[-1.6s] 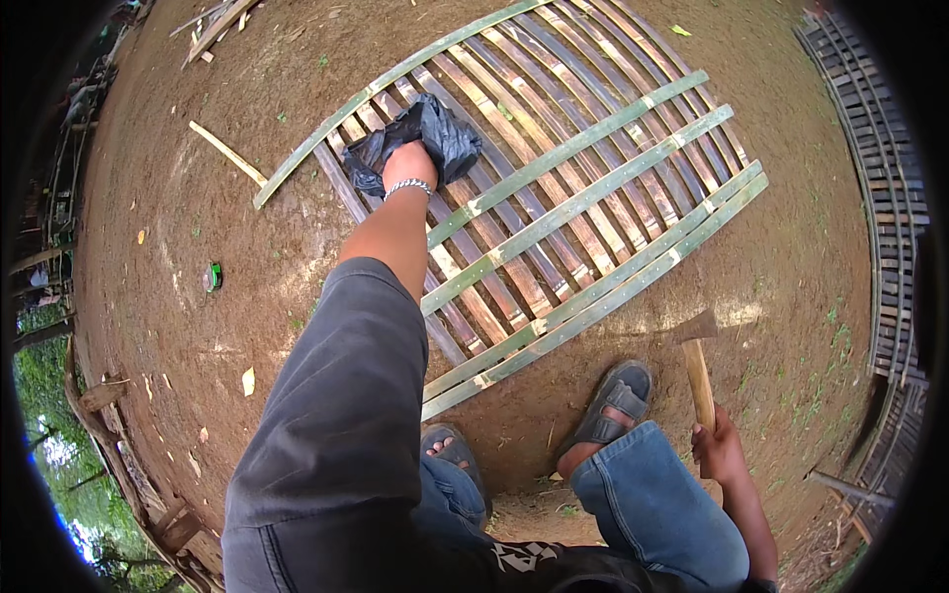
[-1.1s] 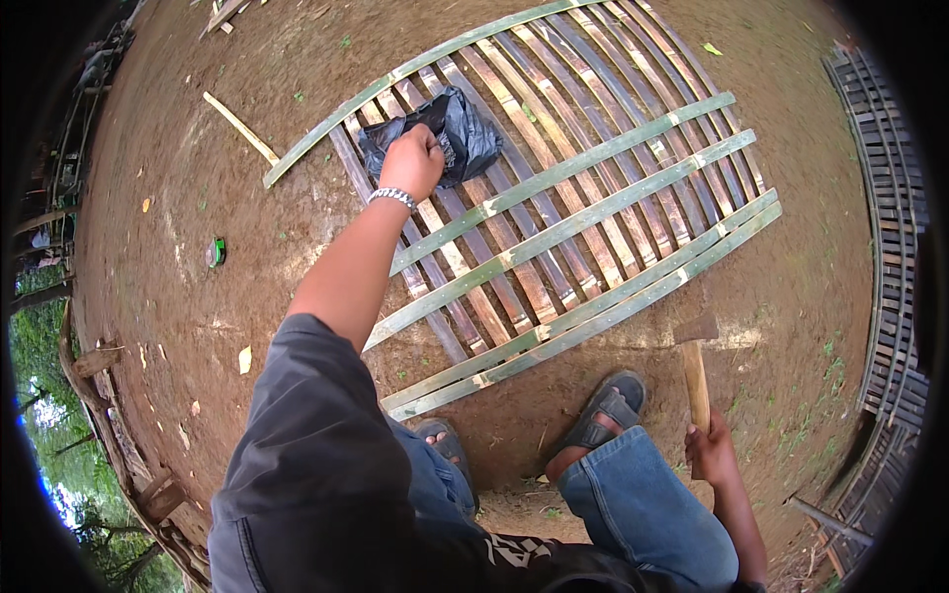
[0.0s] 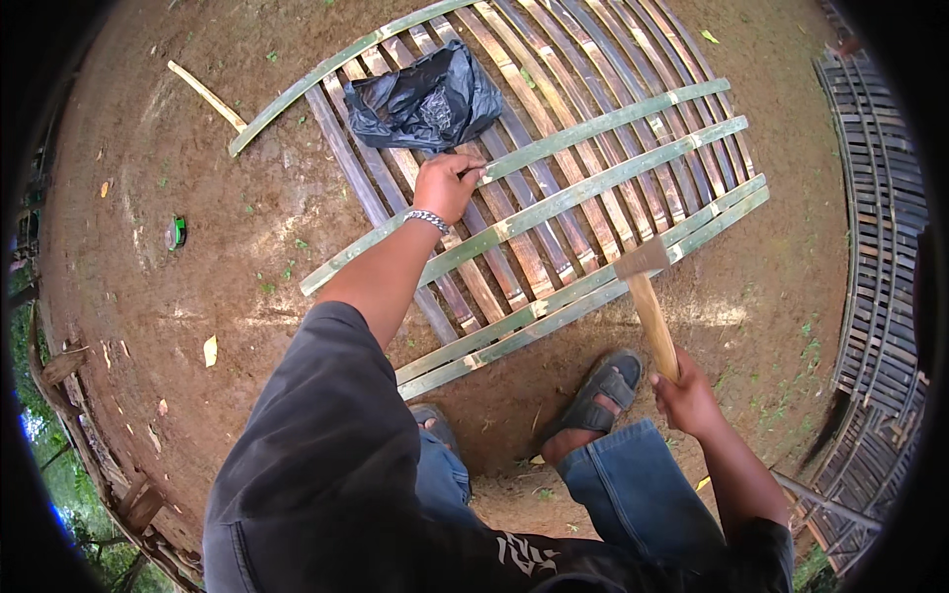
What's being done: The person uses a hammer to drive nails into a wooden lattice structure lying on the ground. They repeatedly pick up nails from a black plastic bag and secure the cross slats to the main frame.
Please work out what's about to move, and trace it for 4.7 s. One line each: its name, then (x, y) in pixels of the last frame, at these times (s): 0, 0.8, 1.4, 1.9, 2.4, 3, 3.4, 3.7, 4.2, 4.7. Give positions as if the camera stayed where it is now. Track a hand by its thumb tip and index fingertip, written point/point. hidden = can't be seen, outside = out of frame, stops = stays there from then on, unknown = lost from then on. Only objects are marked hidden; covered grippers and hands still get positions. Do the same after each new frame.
hatchet with wooden handle: (649, 304) (523, 202) (528, 203) (518, 197) (518, 197) (533, 191) (537, 189) (552, 199) (522, 202) (556, 228)
right hand: (651, 378)/(656, 353) (547, 270)/(553, 231) (547, 267)/(553, 226) (548, 267)/(554, 226) (547, 265)/(551, 225) (549, 260)/(555, 219) (553, 258)/(560, 217) (550, 268)/(559, 228) (546, 266)/(550, 229) (567, 284)/(574, 249)

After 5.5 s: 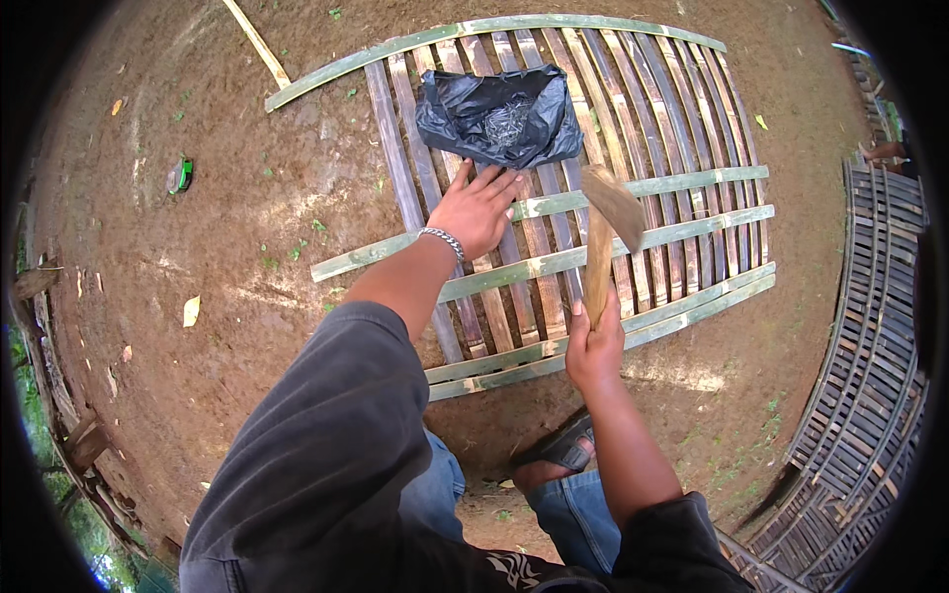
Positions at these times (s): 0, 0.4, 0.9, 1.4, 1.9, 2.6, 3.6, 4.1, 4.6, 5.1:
hatchet with wooden handle: (601, 245) (618, 271) (697, 310) (727, 287) (699, 329) (678, 348) (649, 339) (647, 316) (615, 301) (587, 254)
small metal nail: hidden hidden hidden hidden hidden hidden (540, 274) (561, 215) (560, 208) (558, 203)
left hand: (507, 209)/(518, 176) (507, 212)/(517, 177) (492, 221)/(505, 183) (494, 225)/(504, 187) (525, 188)/(526, 167) (492, 138)/(491, 130) (540, 275)/(537, 268) (557, 218)/(554, 211) (556, 210)/(552, 207) (552, 208)/(549, 203)
right hand: (577, 307)/(598, 274) (611, 326)/(626, 303) (673, 363)/(679, 347) (701, 338)/(705, 321) (673, 394)/(681, 368) (652, 412)/(657, 392) (620, 401)/(624, 388) (611, 376)/(616, 363) (587, 363)/(597, 343) (588, 319)/(602, 289)

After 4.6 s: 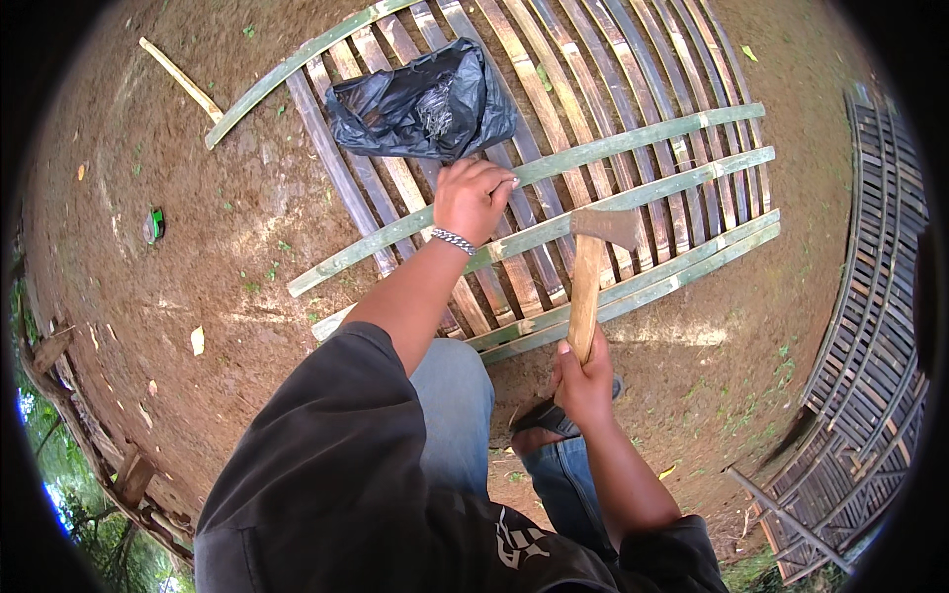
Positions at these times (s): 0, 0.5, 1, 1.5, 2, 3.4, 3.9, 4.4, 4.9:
hatchet with wooden handle: (587, 274) (551, 227) (568, 211) (545, 213) (558, 216) (566, 205) (591, 214) (578, 217) (562, 219)
left hand: (512, 184)/(508, 181) (508, 183)/(504, 177) (509, 184)/(505, 182) (509, 183)/(504, 182) (510, 183)/(507, 181) (487, 186)/(498, 152) stops
right hand: (561, 344)/(572, 318) (558, 297)/(572, 262) (567, 282)/(581, 245) (562, 283)/(572, 245) (563, 283)/(574, 245) (569, 272)/(586, 237) (572, 281)/(590, 248) (578, 260)/(573, 249) (571, 268)/(568, 262)

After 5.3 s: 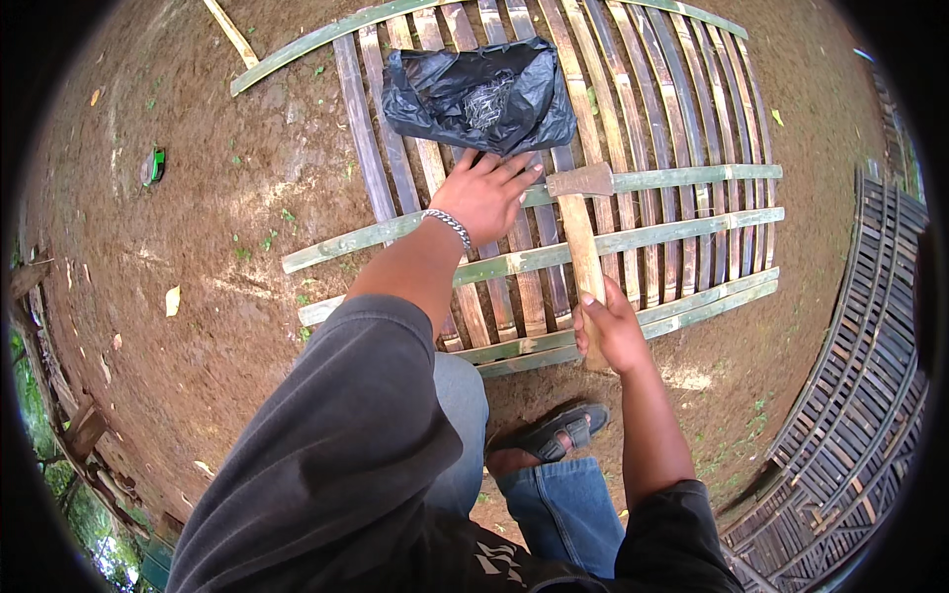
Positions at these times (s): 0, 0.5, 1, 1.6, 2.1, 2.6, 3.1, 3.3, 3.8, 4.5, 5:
hatchet with wooden handle: (581, 245) (624, 210) (628, 206) (622, 195) (727, 218) (712, 267) (633, 237) (644, 297) (681, 316) (793, 328) (751, 226)
left hand: (515, 199)/(537, 167) (516, 196)/(535, 166) (517, 198)/(536, 166) (515, 199)/(534, 167) (517, 198)/(535, 166) (517, 199)/(536, 167) (513, 199)/(531, 163) (507, 199)/(526, 163) (520, 204)/(540, 168) (662, 170)/(654, 121) (664, 175)/(656, 124)
right hand: (583, 295)/(580, 286) (613, 287)/(624, 259) (616, 285)/(632, 246) (622, 280)/(640, 245) (624, 283)/(651, 245) (604, 289)/(622, 258) (610, 305)/(630, 277) (620, 358)/(634, 338) (652, 362)/(661, 350) (774, 369)/(767, 365) (757, 274)/(754, 257)

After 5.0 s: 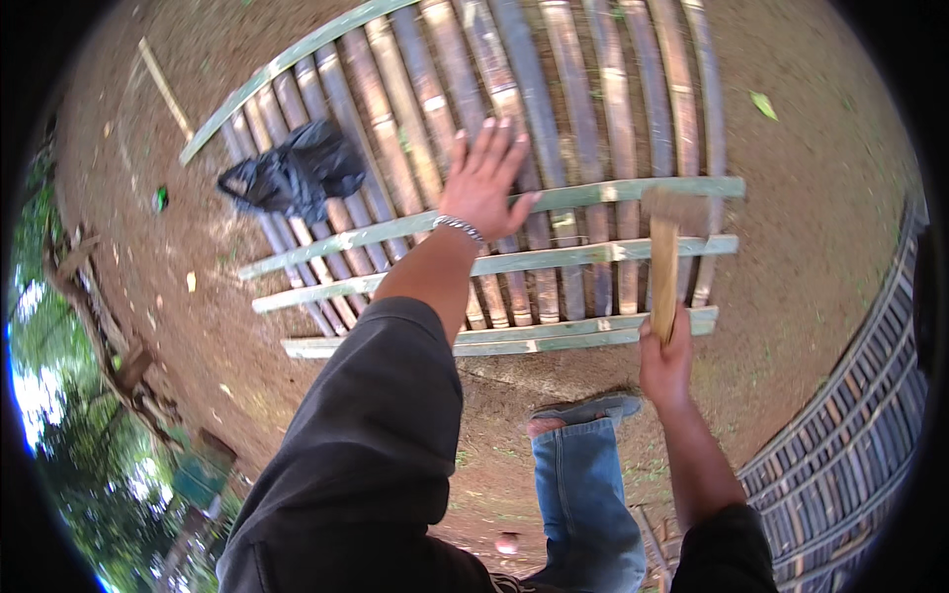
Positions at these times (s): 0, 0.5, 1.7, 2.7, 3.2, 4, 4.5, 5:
hatchet with wooden handle: (664, 259) (632, 112) (628, 90) (622, 87) (622, 87) (504, 183) (436, 220) (438, 225)
small metal nail: hidden hidden hidden (386, 238) (398, 213) (404, 212) stops
left hand: (533, 192)/(522, 132) (546, 192)/(534, 137) (315, 172)/(318, 166) (381, 239)/(371, 232) (401, 216)/(399, 216) stops
right hand: (649, 325)/(658, 301) (595, 151)/(610, 148) (590, 137)/(607, 128) (590, 136)/(606, 123) (590, 133)/(606, 117) (535, 249)/(537, 217) (490, 263)/(479, 228) (493, 262)/(477, 229)

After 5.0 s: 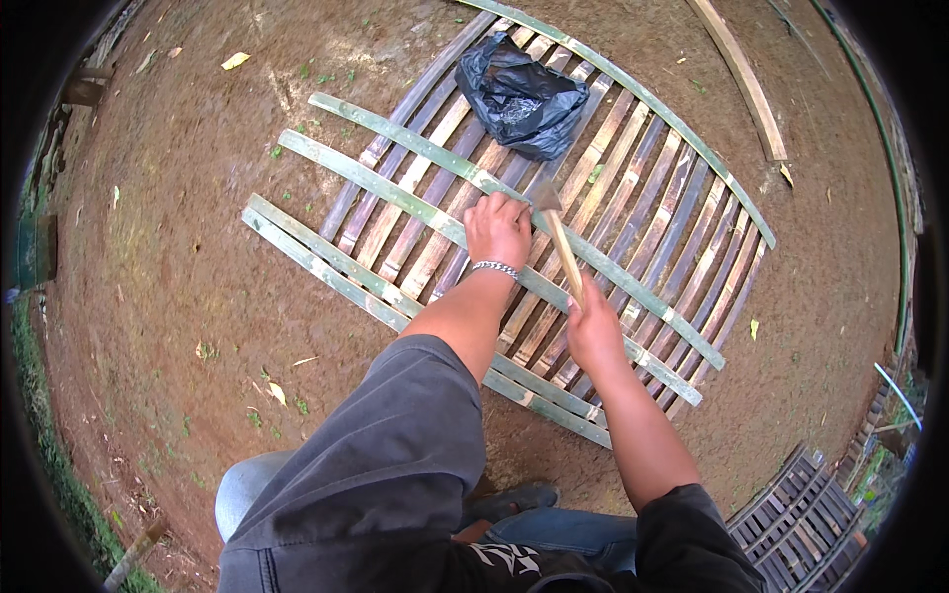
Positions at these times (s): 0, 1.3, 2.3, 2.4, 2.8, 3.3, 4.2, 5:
hatchet with wooden handle: (559, 240) (563, 237) (578, 235) (611, 225) (636, 237) (583, 241) (650, 304) (649, 304)
left hand: (526, 211)/(524, 210) (526, 210)/(523, 209) (517, 263)/(491, 180) stops
right hand: (575, 299)/(585, 267) (571, 301)/(583, 272) (565, 300)/(584, 268) (569, 298)/(592, 265) (572, 292)/(598, 263) (560, 301)/(582, 271) (612, 326)/(620, 324) (612, 325)/(620, 321)

